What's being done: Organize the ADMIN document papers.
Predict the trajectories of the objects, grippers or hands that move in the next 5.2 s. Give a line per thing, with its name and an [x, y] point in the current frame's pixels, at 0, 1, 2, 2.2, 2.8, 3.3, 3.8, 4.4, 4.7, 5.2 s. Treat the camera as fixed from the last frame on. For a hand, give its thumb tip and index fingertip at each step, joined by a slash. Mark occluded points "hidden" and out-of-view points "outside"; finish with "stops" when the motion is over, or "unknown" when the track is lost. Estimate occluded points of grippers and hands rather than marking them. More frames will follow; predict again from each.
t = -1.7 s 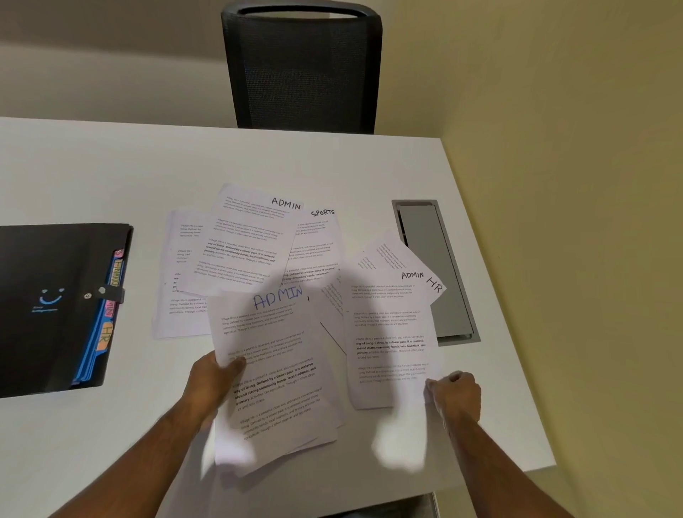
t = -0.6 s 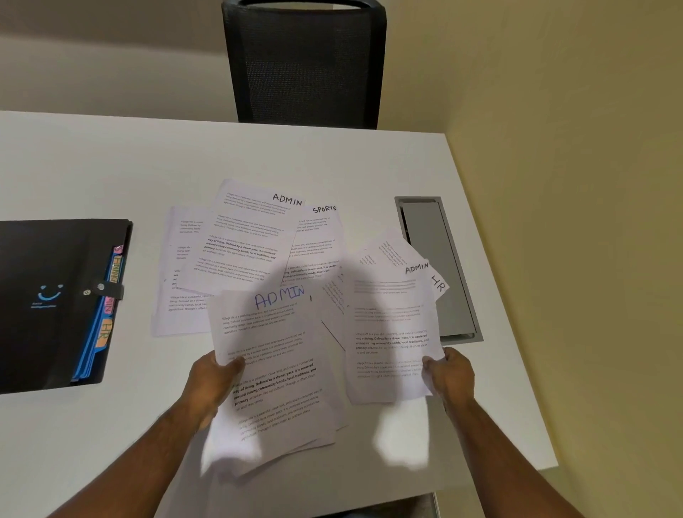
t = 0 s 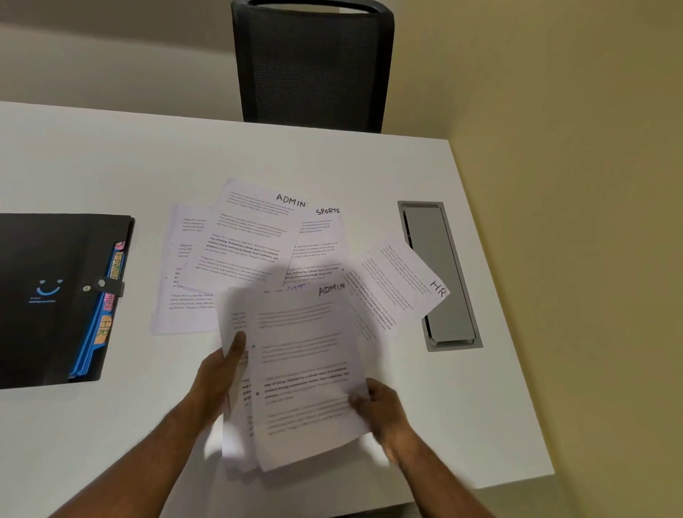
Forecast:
stack of ADMIN papers: [245, 379] [229, 390] [226, 389] [225, 390] [224, 388] [225, 387] [226, 389] [227, 392] [215, 407] [217, 394]
sheet labelled ADMIN in black: [307, 368] [231, 395] [228, 392] [226, 394] [225, 391] [226, 391] [228, 393] [229, 397] [218, 412] hidden
sheet labelled ADMIN in black: [245, 238] [240, 238] [242, 239] [243, 238] [243, 236] [251, 234] [248, 234] [267, 233] [275, 312] [247, 383]
left hand: [251, 340]/[256, 348] [199, 377]/[200, 364] [194, 379]/[197, 370] [194, 380]/[197, 371] [193, 378]/[196, 370] [194, 377]/[197, 368] [194, 378]/[196, 371] [193, 374]/[198, 373] [193, 370]/[199, 371] [197, 359]/[202, 364]
right hand: [350, 403]/[345, 396] [258, 276]/[299, 259] [266, 280]/[297, 269] [269, 280]/[298, 269] [257, 268]/[303, 261] [259, 273]/[304, 262] [281, 263]/[295, 266] [329, 271]/[323, 279] [327, 349]/[347, 361] [300, 422]/[302, 423]

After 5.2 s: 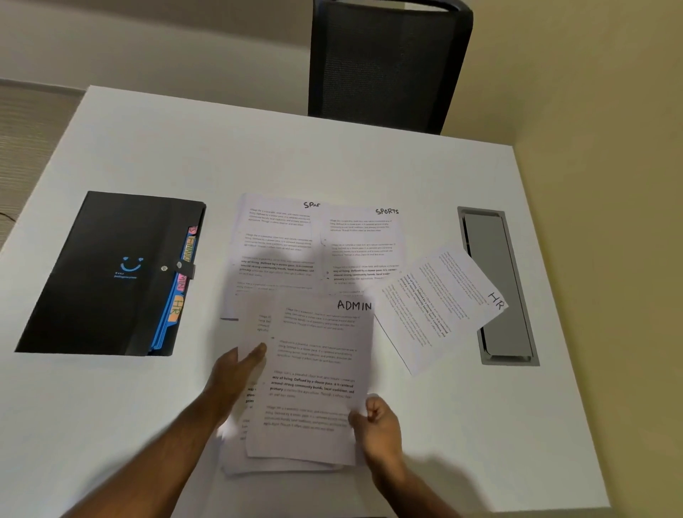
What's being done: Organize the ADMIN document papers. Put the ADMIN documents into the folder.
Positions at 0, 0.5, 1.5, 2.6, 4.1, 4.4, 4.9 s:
stack of ADMIN papers: [280, 382] [298, 386] [354, 337] [320, 336] [299, 337] [289, 318] [281, 315]
sheet labelled ADMIN in black: [312, 376] [300, 388] [358, 345] [320, 336] [299, 337] [289, 318] [281, 315]
black smiley-face folder: [116, 272] [116, 272] [116, 272] [116, 272] [107, 267] stops
left hand: [264, 347]/[266, 352] [278, 363]/[274, 358] [313, 345]/[314, 330] [283, 344]/[284, 333] [131, 282]/[123, 286] [109, 284]/[106, 261] [153, 299]/[116, 269]
right hand: [354, 420]/[358, 421] [347, 425]/[348, 428] [396, 370]/[388, 345] [360, 362]/[347, 345] [336, 356]/[325, 339] [327, 339]/[313, 325] [322, 339]/[307, 325]

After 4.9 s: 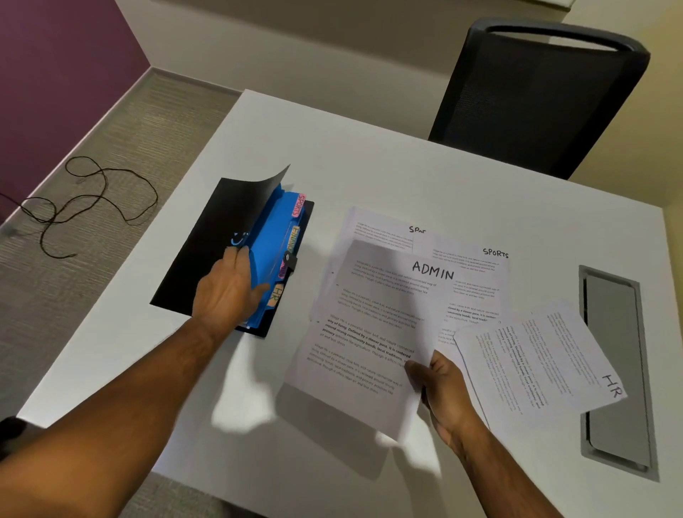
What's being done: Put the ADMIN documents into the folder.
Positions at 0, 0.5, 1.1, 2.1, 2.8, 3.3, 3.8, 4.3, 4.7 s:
stack of ADMIN papers: [374, 336] [385, 347] [394, 350] [322, 305] [292, 238] [274, 232] [276, 217] hidden hidden
sheet labelled ADMIN in black: [374, 336] [385, 347] [394, 350] [322, 305] [292, 238] [274, 232] hidden hidden hidden
black smiley-face folder: [231, 251] [231, 251] [234, 247] [234, 240] [230, 242] [246, 233] [245, 237] [247, 250] [250, 249]
left hand: [264, 290]/[243, 255] [267, 318]/[248, 264] [248, 302]/[241, 249] [239, 275]/[243, 240] [252, 277]/[249, 241] [254, 270]/[245, 243] [261, 258]/[249, 255] [273, 304]/[270, 273] [279, 315]/[283, 288]
right hand: [410, 373]/[398, 354] [417, 372]/[416, 367] [430, 384]/[421, 363] [372, 306]/[359, 304] [318, 238]/[318, 237] [261, 246]/[269, 247] [257, 248]/[261, 254] [308, 275]/[314, 268] [310, 279]/[308, 269]

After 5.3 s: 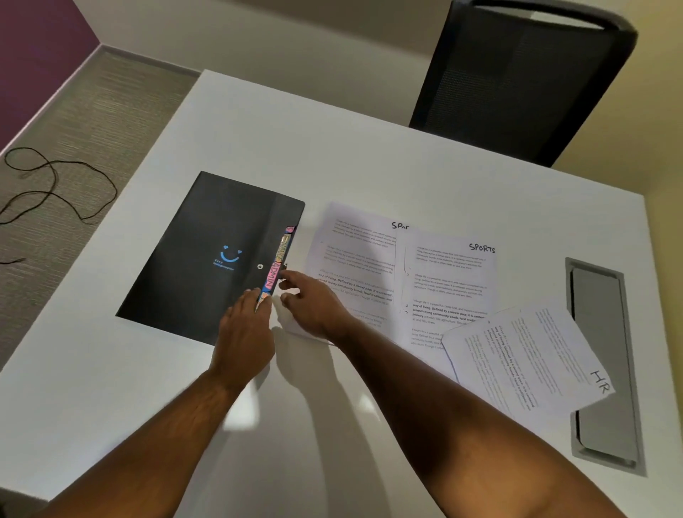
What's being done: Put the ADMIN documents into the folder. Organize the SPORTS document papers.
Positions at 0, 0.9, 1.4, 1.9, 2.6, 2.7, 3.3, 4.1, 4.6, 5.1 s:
sheet labelled HR: [526, 363] [523, 368] [524, 372] [533, 376] [517, 385] [515, 389] [533, 389] [552, 386] stops
sheet labelled SPORTS in black: [449, 292] [449, 292] [443, 304] [449, 316] [448, 312] [447, 312] [442, 312] [429, 308] [402, 342] [381, 352]
left hand: [264, 332]/[264, 309] [422, 356]/[426, 332] [479, 374]/[473, 337] [490, 381]/[489, 371] [463, 379]/[458, 373] [448, 366]/[445, 366] [435, 364]/[399, 336] [395, 350]/[391, 344] [370, 381]/[369, 376] [353, 358]/[354, 345]
right hand: [285, 296]/[282, 273] [512, 431]/[515, 422] [513, 419]/[513, 430] [521, 417]/[515, 426] [524, 446]/[526, 459] [537, 449]/[535, 460] [560, 443]/[575, 454] [498, 383]/[508, 379] [444, 379]/[444, 367] [464, 326]/[481, 333]

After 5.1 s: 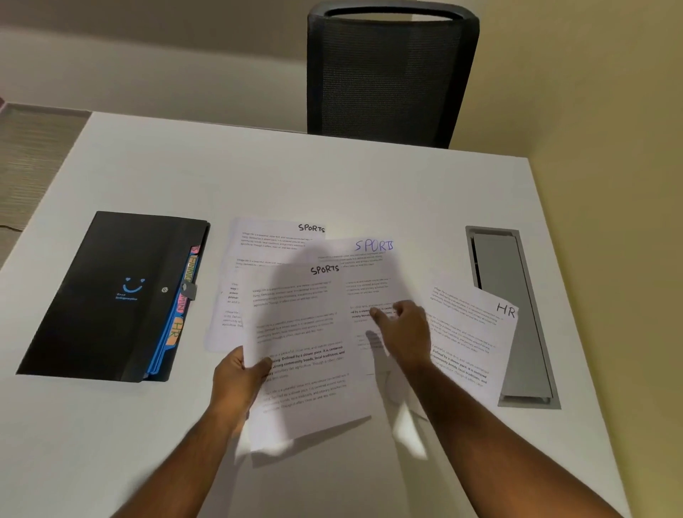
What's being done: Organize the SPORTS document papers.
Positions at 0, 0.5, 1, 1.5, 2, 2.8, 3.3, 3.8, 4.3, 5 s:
sheet labelled SPORTS in black: [304, 350] [294, 360] [291, 360] [289, 363] [278, 366] [268, 304] [266, 331] [269, 326] [278, 305] [241, 380]
sheet labelled SPORTS in blue: [368, 299] [354, 296] [346, 284] [398, 226] [379, 312] [258, 389] [230, 421] [232, 419] [251, 399] hidden
sheet labelled SPORTS in black: [267, 254] [267, 254] [267, 254] [267, 254] [267, 254] [267, 254] [262, 273] [276, 270] [374, 260] [306, 379]
left hand: [269, 362]/[269, 349] [262, 374]/[261, 360] [259, 370]/[259, 360] [253, 365]/[257, 367] [244, 367]/[250, 364] [234, 372]/[230, 366] [210, 395]/[203, 383] [212, 392]/[209, 379] [228, 386]/[232, 376] [240, 364]/[243, 366]
right hand: [370, 308]/[391, 311] [368, 310]/[404, 289] [386, 283]/[388, 284] [437, 249]/[436, 243] [416, 322]/[412, 329] [337, 317]/[336, 325] [294, 297]/[333, 288] [320, 302]/[336, 300] [415, 287]/[419, 281] [357, 389]/[351, 382]

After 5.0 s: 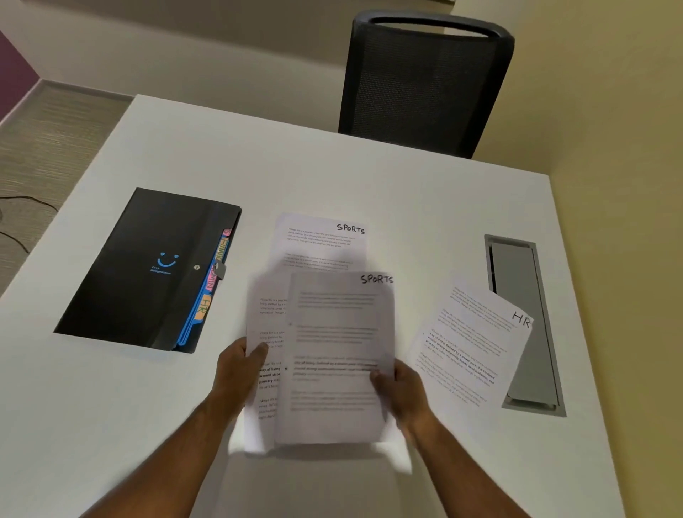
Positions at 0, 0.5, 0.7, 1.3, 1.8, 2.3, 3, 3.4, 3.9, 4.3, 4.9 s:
sheet labelled SPORTS in black: [265, 358] [302, 360] [289, 361] [280, 363] [287, 364] [281, 362] [258, 362] [290, 365] stops
sheet labelled SPORTS in black: [336, 358] [302, 363] [289, 362] [277, 361] [284, 361] [279, 363] hidden hidden hidden hidden hidden
sheet labelled SPORTS in black: [320, 251] [320, 251] [320, 251] [316, 256] [339, 257] [380, 262] [330, 355] [296, 366] [288, 365] stops
sheet labelled SPORTS in black: hidden hidden hidden hidden hidden [334, 243] [334, 243] [334, 243] [346, 264] [352, 260] [401, 244]
left hand: [265, 343]/[267, 346] [265, 345]/[263, 344] [255, 346]/[253, 343] [249, 353]/[245, 344] [250, 353]/[246, 344] [248, 348]/[245, 347] [245, 346]/[246, 351] [260, 349]/[255, 351] [254, 356]/[251, 351] stops
right hand: [373, 378]/[368, 371] [348, 349]/[354, 363] [364, 312]/[374, 314] [338, 288]/[378, 288] [360, 293]/[382, 293] [406, 273]/[424, 266] [366, 361]/[379, 361] [319, 370]/[334, 362] [366, 304]/[399, 307] [365, 310]/[390, 310] [422, 286]/[426, 285]

